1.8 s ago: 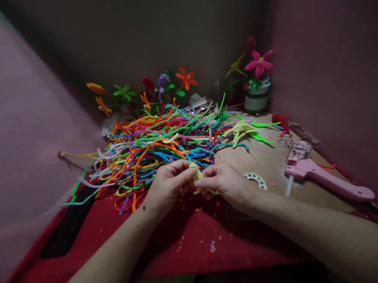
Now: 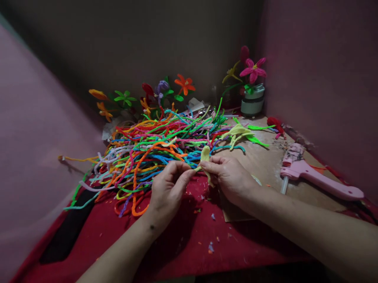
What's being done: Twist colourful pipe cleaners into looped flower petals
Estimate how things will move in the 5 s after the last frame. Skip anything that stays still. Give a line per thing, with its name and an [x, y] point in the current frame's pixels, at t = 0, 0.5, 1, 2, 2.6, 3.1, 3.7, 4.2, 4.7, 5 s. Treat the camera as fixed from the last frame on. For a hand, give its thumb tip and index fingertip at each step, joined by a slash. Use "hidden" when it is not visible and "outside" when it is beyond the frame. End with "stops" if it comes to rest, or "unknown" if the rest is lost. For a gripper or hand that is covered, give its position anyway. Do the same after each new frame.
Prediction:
pale yellow pipe cleaner petal: [204, 159] [210, 147] [212, 146] [218, 140] [218, 140] [213, 152] [209, 151] [205, 152] [205, 156] [206, 158]
left hand: [195, 174]/[193, 175] [216, 165]/[215, 164] [215, 162]/[216, 163] [218, 162]/[217, 168] [215, 161]/[208, 154] [208, 162]/[208, 166] [205, 161]/[204, 164] [204, 161]/[205, 169] stops
right hand: [199, 163]/[207, 172] [206, 153]/[207, 155] [207, 151]/[212, 153] [214, 146]/[220, 151] [213, 147]/[219, 151] [209, 151]/[213, 154] [208, 149]/[208, 155] [206, 156]/[207, 154] [206, 151]/[205, 152] [207, 151]/[206, 153]

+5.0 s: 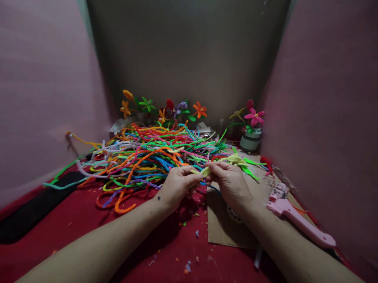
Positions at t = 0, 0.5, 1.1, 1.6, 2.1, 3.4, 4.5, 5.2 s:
pale yellow pipe cleaner petal: [206, 171] [209, 169] [211, 171] [209, 171] [211, 172] [211, 170] [228, 155] [231, 153]
left hand: [204, 176]/[203, 182] [203, 173]/[200, 174] [199, 179]/[207, 182] [203, 176]/[201, 178] [199, 180]/[197, 184] [195, 182]/[199, 177] [224, 159]/[221, 162] [230, 150]/[229, 150]
right hand: [209, 164]/[207, 167] [203, 171]/[203, 176] [203, 177]/[206, 182] [204, 172]/[202, 177] [206, 176]/[209, 184] [207, 177]/[210, 181] [202, 183]/[208, 194] [203, 185]/[211, 194]

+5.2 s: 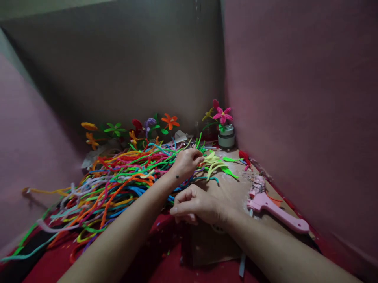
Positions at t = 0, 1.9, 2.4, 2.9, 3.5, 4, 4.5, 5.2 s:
blue pipe cleaner: hidden [185, 205] [185, 205] [185, 205] [160, 197] [159, 194] [146, 202] [175, 209]
left hand: [204, 158]/[204, 158] [168, 228]/[173, 226] [171, 226]/[175, 225] [163, 219]/[169, 219] [127, 190]/[134, 182] [134, 179]/[131, 181] [131, 184]/[134, 180] [147, 196]/[152, 192]

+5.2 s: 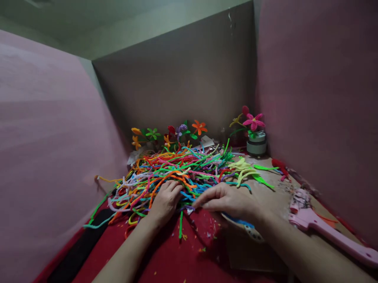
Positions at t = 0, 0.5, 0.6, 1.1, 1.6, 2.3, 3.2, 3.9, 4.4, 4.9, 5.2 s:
blue pipe cleaner: [213, 207] [241, 161] [238, 162] [262, 212] [222, 209] [219, 216] [191, 211] [167, 224] [166, 235] [173, 232] [178, 200]
left hand: [182, 193]/[185, 190] [184, 195]/[186, 194] [185, 196]/[186, 194] [184, 197]/[187, 192] [174, 194]/[180, 186] [214, 235]/[225, 228] [164, 185]/[166, 184] [143, 183]/[146, 178] [153, 182]/[155, 183] [151, 184]/[151, 183] [138, 180]/[137, 180]
right hand: [205, 210]/[194, 211] [239, 166]/[236, 160] [242, 159]/[240, 157] [246, 151]/[251, 156] [222, 171]/[222, 168] [223, 175]/[226, 173] [215, 178]/[213, 180] outside outside unknown

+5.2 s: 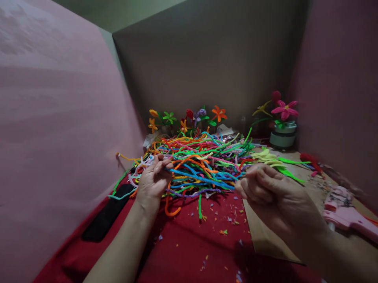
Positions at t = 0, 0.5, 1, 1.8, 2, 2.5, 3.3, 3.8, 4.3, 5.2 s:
blue pipe cleaner: [204, 180] [201, 179] [202, 174] [212, 161] [219, 168] [229, 170] [221, 180] [213, 184] [222, 174] [214, 176]
left hand: [159, 158]/[160, 157] [153, 159]/[155, 159] [183, 160]/[186, 155] [204, 162]/[203, 161] [210, 166]/[208, 166] [223, 175]/[221, 178] [225, 179]/[225, 183] [208, 165]/[209, 170] [190, 155]/[194, 158] [221, 176]/[220, 181]
right hand: [254, 173]/[253, 179] [249, 165]/[249, 168] [243, 154]/[247, 156] [247, 160]/[237, 156] [232, 173]/[231, 168] [230, 180]/[228, 180] [225, 195]/[227, 204] [223, 202]/[228, 209] [225, 189]/[229, 199] [225, 192]/[222, 190]

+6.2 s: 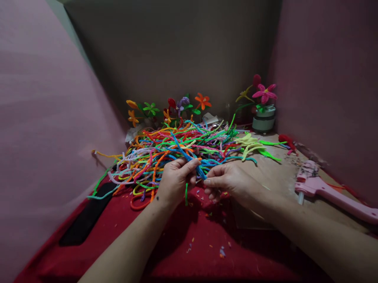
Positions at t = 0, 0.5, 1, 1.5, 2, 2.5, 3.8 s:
blue pipe cleaner: [196, 166] [200, 167] [202, 169] [204, 167] [205, 169] [199, 176] [201, 167]
left hand: [199, 160]/[196, 172] [205, 165]/[201, 174] [204, 165]/[202, 178] [205, 170]/[203, 173] [202, 176]/[208, 175] [203, 182]/[196, 189] [199, 171]/[197, 177]
right hand: [205, 183]/[208, 187] [206, 179]/[208, 186] [208, 177]/[212, 183] [209, 175]/[213, 179] [211, 181]/[213, 184] [208, 183]/[207, 190] [206, 177]/[206, 181]

